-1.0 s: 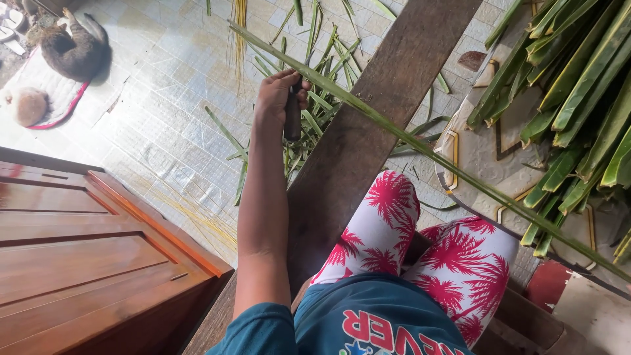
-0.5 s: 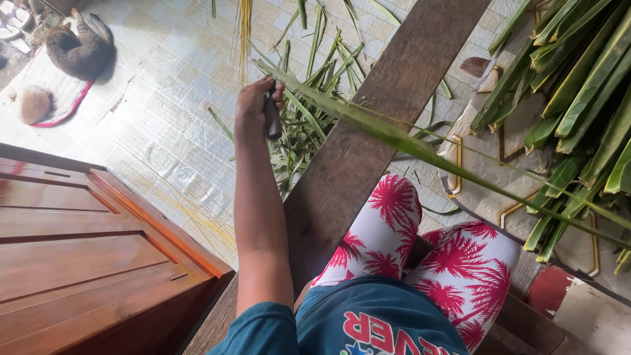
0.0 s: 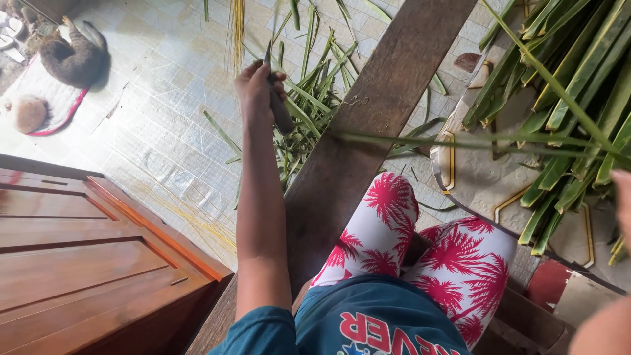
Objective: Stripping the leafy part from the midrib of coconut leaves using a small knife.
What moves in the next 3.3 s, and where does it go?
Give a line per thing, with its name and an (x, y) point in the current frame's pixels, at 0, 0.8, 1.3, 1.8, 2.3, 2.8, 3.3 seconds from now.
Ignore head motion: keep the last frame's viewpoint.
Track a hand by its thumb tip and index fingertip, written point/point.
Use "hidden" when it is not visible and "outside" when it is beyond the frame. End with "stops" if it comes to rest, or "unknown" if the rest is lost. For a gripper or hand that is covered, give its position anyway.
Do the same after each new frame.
small knife with dark handle: (275, 93) (379, 129) (380, 125) (379, 125) (343, 112) (327, 102) (333, 102)
green coconut leaf with midrib: (560, 91) (422, 82) (411, 82) (426, 82) (534, 91) (489, 103) (421, 166)
left hand: (267, 65)/(268, 60) (407, 87)/(403, 106) (401, 103)/(398, 109) (399, 104)/(396, 105) (353, 86)/(353, 87) (337, 74)/(340, 76) (347, 69)/(353, 74)
right hand: (615, 188)/(611, 168) (413, 126)/(422, 105) (416, 108)/(414, 102) (417, 103)/(421, 100) (548, 86)/(545, 84) (484, 109)/(480, 108) (445, 202)/(439, 193)

